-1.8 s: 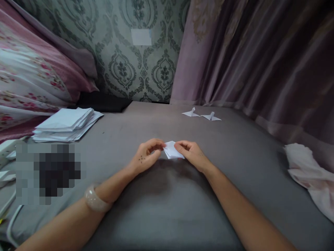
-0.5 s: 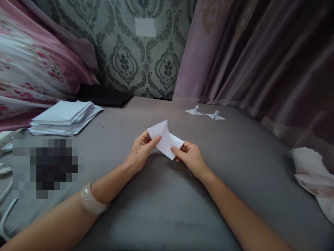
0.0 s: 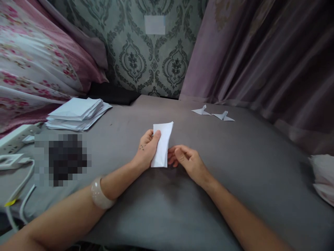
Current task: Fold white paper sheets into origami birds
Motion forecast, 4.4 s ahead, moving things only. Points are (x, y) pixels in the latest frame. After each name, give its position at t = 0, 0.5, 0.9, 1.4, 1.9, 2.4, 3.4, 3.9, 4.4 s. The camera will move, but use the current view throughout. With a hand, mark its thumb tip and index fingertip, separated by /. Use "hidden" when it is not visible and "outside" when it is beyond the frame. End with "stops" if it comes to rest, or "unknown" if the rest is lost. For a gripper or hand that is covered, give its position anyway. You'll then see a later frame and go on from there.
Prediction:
folded white paper sheet: (162, 144) (168, 153) (173, 154) (181, 144) (175, 135) (173, 137) (174, 135) stops
left hand: (163, 131)/(161, 136) (169, 136)/(167, 140) (172, 139)/(166, 133) (184, 139)/(181, 134) (172, 135)/(169, 132) (163, 137)/(161, 122) (174, 145)/(177, 146) (178, 142)/(176, 144) (176, 142)/(176, 145)
right hand: (174, 151)/(168, 154) (173, 155)/(171, 152) (175, 148)/(175, 147) (182, 141)/(182, 139) (191, 140)/(194, 127) (194, 148)/(185, 136) (193, 152)/(185, 141) (188, 147)/(186, 143) (187, 147)/(187, 142)

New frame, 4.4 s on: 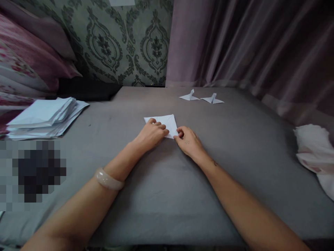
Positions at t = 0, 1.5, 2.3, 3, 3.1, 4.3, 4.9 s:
folded white paper sheet: (162, 125) (164, 125) (165, 125) (165, 125) (166, 124) (169, 126) (168, 125)
left hand: (163, 134)/(164, 137) (157, 125)/(159, 120) (153, 121)/(156, 120) (158, 125)/(157, 121) (159, 127)/(159, 125) (164, 137)/(172, 139) (162, 137)/(172, 139)
right hand: (176, 137)/(176, 131) (178, 145)/(166, 129) (178, 145)/(166, 130) (177, 144)/(169, 126) (177, 144)/(169, 126) (178, 136)/(179, 129) (179, 137)/(177, 129)

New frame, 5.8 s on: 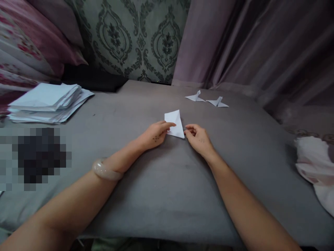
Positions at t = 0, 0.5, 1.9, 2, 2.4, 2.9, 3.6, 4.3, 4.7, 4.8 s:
folded white paper sheet: (174, 124) (170, 119) (168, 126) (168, 125) (169, 126) (168, 126) (168, 127) (167, 124) stops
left hand: (165, 131)/(176, 128) (168, 126)/(171, 109) (167, 132)/(163, 124) (167, 132)/(162, 125) (165, 134)/(164, 126) (169, 136)/(168, 136) (172, 147)/(174, 147) (177, 136)/(174, 140) stops
right hand: (186, 131)/(184, 127) (183, 129)/(180, 119) (184, 136)/(182, 132) (184, 136)/(180, 131) (188, 138)/(179, 133) (194, 138)/(187, 129) (194, 142)/(184, 131) (188, 139)/(186, 133) stops

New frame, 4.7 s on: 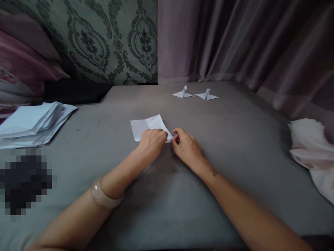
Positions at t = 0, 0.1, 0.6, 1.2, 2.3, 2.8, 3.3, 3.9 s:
folded white paper sheet: (152, 128) (152, 128) (152, 128) (154, 131) (158, 127) stops
left hand: (164, 138)/(162, 142) (164, 138)/(161, 142) (162, 140)/(163, 143) (146, 141)/(149, 141) (158, 138)/(160, 139) (164, 143)/(163, 141) (163, 143)/(162, 143) (164, 143)/(167, 143)
right hand: (174, 140)/(172, 133) (174, 140)/(172, 135) (176, 133)/(174, 128) (173, 145)/(163, 141) (174, 151)/(159, 149) (177, 141)/(175, 137) (172, 139)/(167, 137) (173, 140)/(171, 140)

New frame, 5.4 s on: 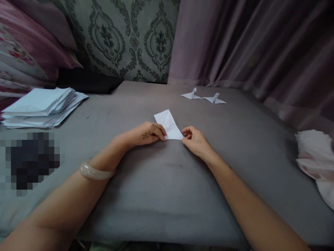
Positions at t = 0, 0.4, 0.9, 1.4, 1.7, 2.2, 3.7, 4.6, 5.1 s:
folded white paper sheet: (169, 125) (168, 126) (167, 122) (169, 124) (171, 124) (170, 123) (172, 124) (176, 124) (176, 123)
left hand: (158, 138)/(166, 144) (150, 118)/(154, 108) (169, 137)/(176, 133) (169, 136)/(167, 137) (171, 134)/(167, 138) (175, 131)/(171, 132) (166, 124)/(168, 128) (172, 126)/(185, 123) (172, 133)/(173, 136)
right hand: (185, 139)/(182, 133) (178, 138)/(179, 134) (186, 135)/(181, 136) (185, 137)/(183, 138) (186, 137)/(183, 138) (187, 137)/(187, 135) (186, 141)/(176, 131) (183, 140)/(181, 124) (184, 140)/(181, 126)

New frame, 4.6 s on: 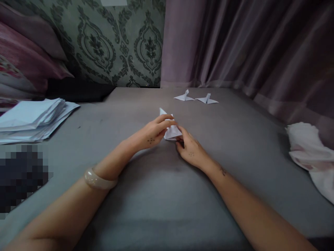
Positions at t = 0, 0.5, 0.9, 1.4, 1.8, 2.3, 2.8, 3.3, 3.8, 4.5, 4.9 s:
left hand: (165, 129)/(178, 125) (166, 137)/(168, 140) (167, 138)/(171, 141) (166, 137)/(174, 139) (166, 139)/(178, 140) (165, 141)/(181, 141) (165, 132)/(172, 119) (164, 137)/(166, 140) (171, 137)/(168, 140) (166, 140)/(163, 133) (160, 134)/(160, 132)
right hand: (178, 143)/(175, 127) (179, 142)/(176, 128) (185, 137)/(182, 130) (182, 137)/(183, 129) (184, 138)/(184, 131) (184, 135)/(184, 128) (182, 135)/(173, 130) (183, 137)/(174, 133) (183, 139)/(180, 135) (182, 139)/(174, 138) (184, 140)/(173, 137)

